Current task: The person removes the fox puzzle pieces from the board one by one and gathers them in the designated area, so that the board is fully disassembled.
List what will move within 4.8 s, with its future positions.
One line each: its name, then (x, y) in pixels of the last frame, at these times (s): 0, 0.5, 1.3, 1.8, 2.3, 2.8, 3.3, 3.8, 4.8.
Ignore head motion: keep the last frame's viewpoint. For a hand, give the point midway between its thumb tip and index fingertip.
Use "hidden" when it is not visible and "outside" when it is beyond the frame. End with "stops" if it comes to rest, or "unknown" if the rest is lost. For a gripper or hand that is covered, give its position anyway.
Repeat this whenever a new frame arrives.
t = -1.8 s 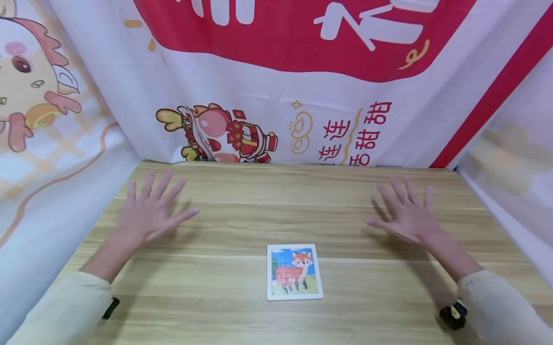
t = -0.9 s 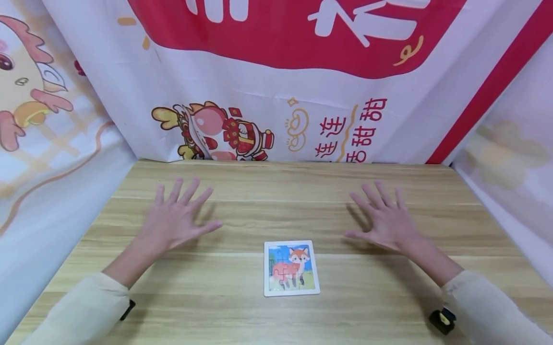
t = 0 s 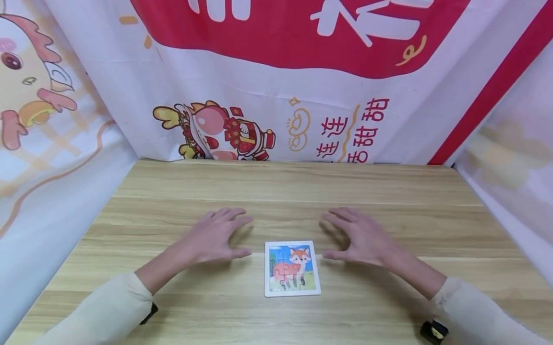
left hand: (248, 233) (258, 244) (263, 253) (264, 253) (264, 253) (266, 253) stops
right hand: (318, 234) (306, 255) (304, 268) (304, 268) (303, 267) (301, 266) (299, 266) (296, 268) (295, 269)

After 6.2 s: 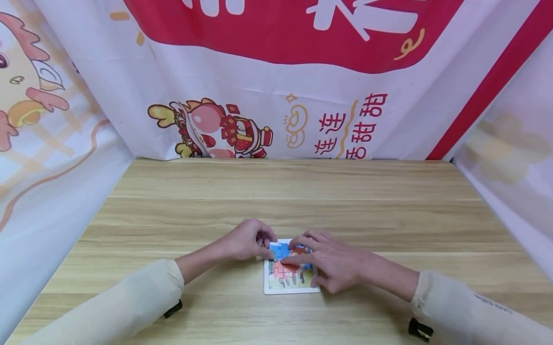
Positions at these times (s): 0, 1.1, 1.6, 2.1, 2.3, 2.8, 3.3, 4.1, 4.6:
blue and green puzzle piece: (276, 250) (272, 233) (268, 216) (266, 204) (263, 197) (263, 188) stops
left hand: (271, 250) (266, 227) (261, 210) (258, 198) (257, 192) (257, 182) (258, 184) (258, 185) (257, 201)

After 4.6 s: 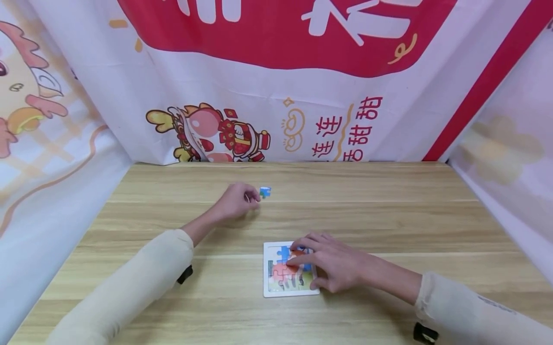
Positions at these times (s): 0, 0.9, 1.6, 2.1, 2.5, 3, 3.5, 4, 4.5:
left hand: (255, 204) (274, 243) (276, 253) (276, 252) (277, 252) (279, 249) stops

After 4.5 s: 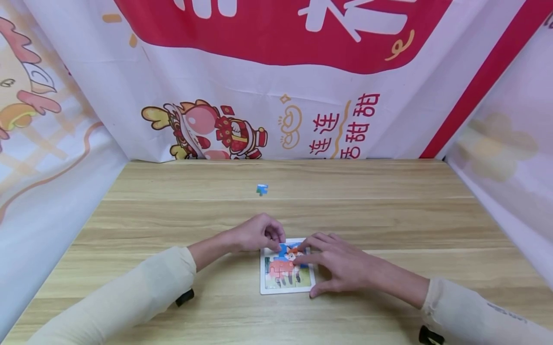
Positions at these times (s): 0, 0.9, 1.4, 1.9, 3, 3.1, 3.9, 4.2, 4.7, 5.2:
blue puzzle piece with fox ear: (286, 249) (286, 229) (284, 218) (286, 202) (285, 189) stops
left hand: (277, 247) (277, 226) (275, 214) (278, 198) (277, 187) (277, 187) (265, 182) (266, 185) (274, 213) (271, 254)
right hand: (294, 277) (295, 277) (295, 273) (295, 273) (295, 272) (295, 273) (294, 273) (295, 273) (297, 268) (298, 259)

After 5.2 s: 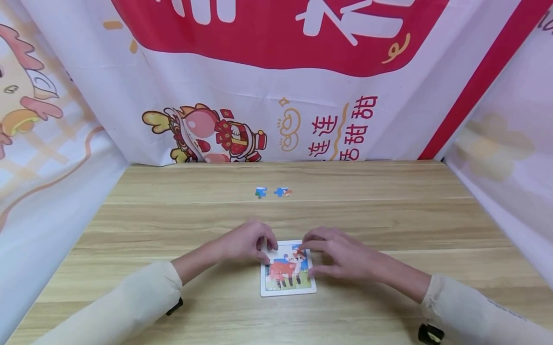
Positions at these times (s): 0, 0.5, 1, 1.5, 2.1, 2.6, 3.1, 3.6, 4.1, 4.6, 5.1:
fox face puzzle piece: (299, 252) (299, 252) (299, 252) (299, 252) (300, 251) (301, 249) (301, 249) (305, 241) (309, 230) (309, 220) (311, 208)
left hand: (271, 255) (274, 259) (281, 267) stops
right hand: (298, 260) (297, 252) (291, 250) (290, 250) (291, 249) (294, 249) (295, 246) (300, 239) (303, 224) (304, 214) (308, 202)

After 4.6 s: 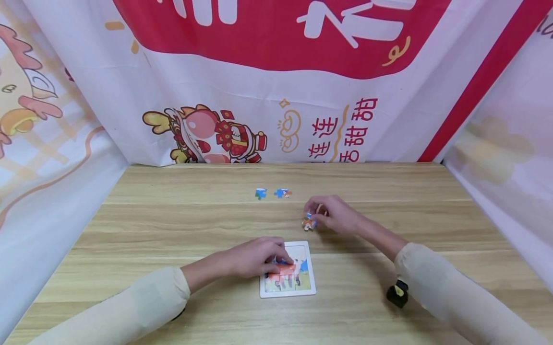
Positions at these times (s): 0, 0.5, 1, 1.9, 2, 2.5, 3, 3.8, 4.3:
fox face puzzle piece: (309, 221) (311, 209) (307, 201) (306, 193) stops
right hand: (304, 216) (308, 203) (307, 196) (302, 187) (302, 188) (300, 187) (299, 187) (298, 185) (302, 196)

